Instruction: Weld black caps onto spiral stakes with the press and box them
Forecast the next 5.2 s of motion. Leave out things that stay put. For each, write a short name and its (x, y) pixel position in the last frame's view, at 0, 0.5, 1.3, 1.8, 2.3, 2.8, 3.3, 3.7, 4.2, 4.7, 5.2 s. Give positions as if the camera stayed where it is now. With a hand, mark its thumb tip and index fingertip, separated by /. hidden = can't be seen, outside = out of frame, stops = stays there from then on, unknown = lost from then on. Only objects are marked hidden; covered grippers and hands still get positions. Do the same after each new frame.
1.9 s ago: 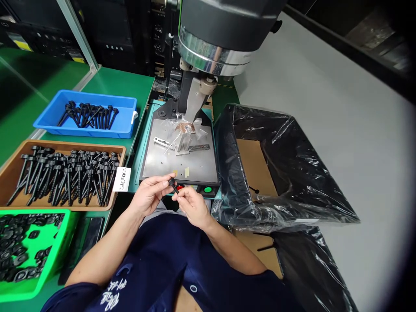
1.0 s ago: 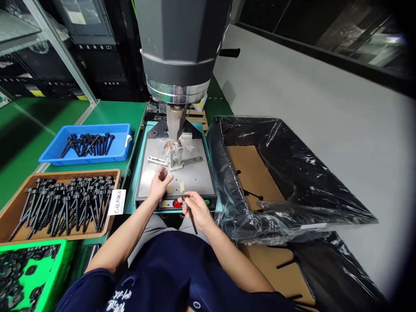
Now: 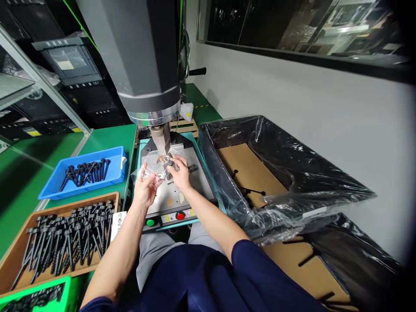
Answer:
clear plastic film sheet: (153, 169) (152, 166) (156, 166) (158, 165) (159, 166) (164, 162) (164, 162) (164, 162) (164, 162) (164, 162) (160, 168)
left hand: (156, 174)/(146, 162) (153, 171)/(144, 161) (154, 175)/(145, 164) (151, 177)/(140, 166) (151, 178)/(146, 173) (151, 182)/(150, 182) (148, 212)/(137, 204) (149, 224)/(139, 212) (149, 220)/(143, 212) (164, 183)/(162, 182) (157, 178)/(154, 181)
right hand: (169, 167)/(169, 160) (166, 160)/(165, 154) (175, 163)/(173, 156) (173, 156)/(175, 158) (174, 157)/(175, 160) (175, 157)/(175, 160) (199, 187)/(198, 183) (209, 210)/(211, 196) (208, 210)/(211, 196) (208, 210)/(211, 196) (210, 197)/(209, 191)

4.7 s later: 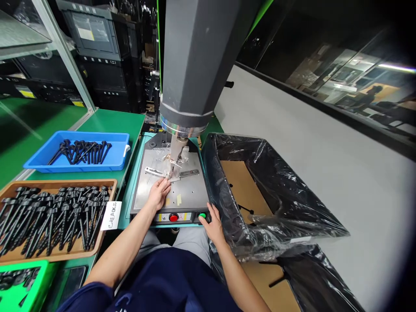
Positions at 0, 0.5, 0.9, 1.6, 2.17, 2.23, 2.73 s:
black spiral stake with cap: (174, 167) (174, 167) (174, 167) (174, 162) (184, 197) (183, 198) (173, 201)
clear plastic film sheet: (172, 162) (168, 165) (165, 166) (166, 167) (172, 165) stops
left hand: (166, 181)/(163, 179) (161, 174)/(158, 176) (156, 170)/(153, 170) (158, 170)/(154, 165) (159, 196)/(158, 197) (163, 202)/(161, 202) (172, 211)/(171, 209)
right hand: (202, 216)/(206, 203) (207, 204)/(207, 199) (179, 173)/(178, 170) (176, 159)/(176, 154) (180, 201)/(181, 190) (178, 202)/(180, 191) (173, 204)/(176, 192)

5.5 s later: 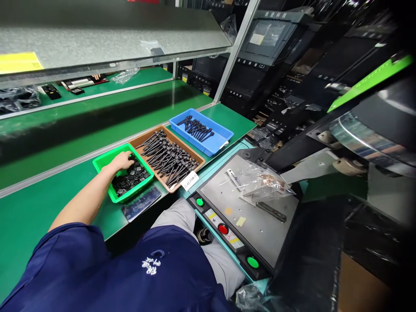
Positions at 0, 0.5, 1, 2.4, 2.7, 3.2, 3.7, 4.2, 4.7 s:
clear plastic film sheet: (263, 183) (263, 183) (263, 183) (263, 183) (263, 183) (263, 183) (259, 181) (258, 178) (257, 178)
black spiral stake: hidden hidden (290, 261) (237, 220) (252, 227) (258, 251) (256, 210) (280, 187) (278, 183)
black cap: hidden hidden (202, 201) (238, 208) (250, 221) (261, 232) (265, 200) (284, 182) (284, 177)
left hand: (135, 162)/(134, 157) (131, 168)/(129, 165) (200, 207)/(202, 199) (237, 209)/(241, 207) (250, 225)/(251, 219) (250, 195)/(244, 193) (248, 181)/(241, 179) (250, 178)/(241, 174) (250, 176)/(241, 173)

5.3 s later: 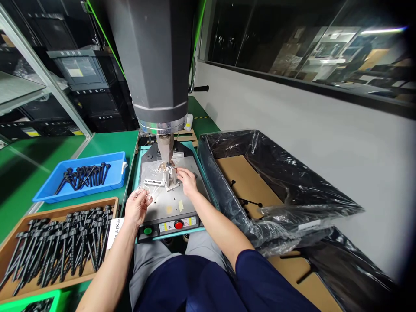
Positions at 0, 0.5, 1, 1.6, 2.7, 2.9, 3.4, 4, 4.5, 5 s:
clear plastic film sheet: (159, 180) (160, 176) (160, 176) (166, 172) (169, 171) (169, 171) (169, 171) (163, 179) (159, 177) (155, 177)
left hand: (148, 191)/(143, 191) (149, 193)/(144, 191) (148, 194)/(144, 192) (145, 202)/(144, 203) (146, 229)/(136, 220) (144, 228)/(134, 220) (161, 201)/(158, 200) (161, 195)/(156, 191) (153, 188)/(149, 183) (150, 185)/(146, 180)
right hand: (179, 172)/(177, 170) (176, 156)/(178, 157) (173, 160)/(178, 155) (176, 158)/(180, 156) (210, 219)/(212, 204) (209, 220)/(213, 203) (208, 220)/(212, 203) (206, 201)/(205, 196) (175, 175)/(174, 171) (169, 166)/(168, 163)

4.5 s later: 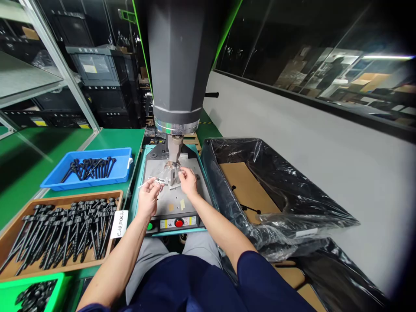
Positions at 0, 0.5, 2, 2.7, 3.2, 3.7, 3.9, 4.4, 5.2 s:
clear plastic film sheet: (164, 174) (161, 174) (172, 171) stops
black spiral stake: (173, 174) (174, 170) (84, 239) hidden hidden hidden hidden hidden hidden
black spiral stake: hidden hidden hidden hidden hidden (244, 196) (236, 188) (173, 210) (176, 214)
black cap: hidden hidden hidden hidden hidden hidden (96, 232) (163, 207) (172, 208)
left hand: (161, 183)/(156, 178) (158, 180)/(153, 176) (85, 232)/(83, 231) (23, 297)/(18, 306) (29, 311)/outside (50, 267)/(52, 269) (99, 235)/(97, 228) (165, 212)/(164, 204) (171, 211)/(174, 205)
right hand: (180, 173)/(179, 169) (175, 164)/(174, 161) (177, 210)/(175, 204) (228, 189)/(232, 191) unknown

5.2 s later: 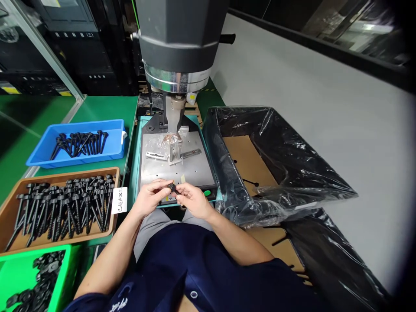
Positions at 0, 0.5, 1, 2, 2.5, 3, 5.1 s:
clear plastic film sheet: (172, 144) (172, 144) (169, 149) (160, 144) (161, 146) (160, 131) (177, 141)
black spiral stake: (176, 192) (195, 192) (189, 194) (177, 141) (175, 143) (175, 146) (175, 146)
black cap: (172, 186) (190, 179) (185, 181) (179, 135) (176, 136) stops
left hand: (171, 190)/(174, 183) (171, 172)/(169, 173) (164, 166)/(160, 164) (161, 149)/(147, 137) (160, 152)/(147, 139) (158, 147)/(137, 130) (160, 180)/(149, 171)
right hand: (175, 197)/(173, 190) (191, 179)/(188, 176) (184, 180)/(183, 179) (170, 137)/(172, 131) (177, 135)/(176, 133) (182, 114)/(182, 113) (212, 159)/(212, 156)

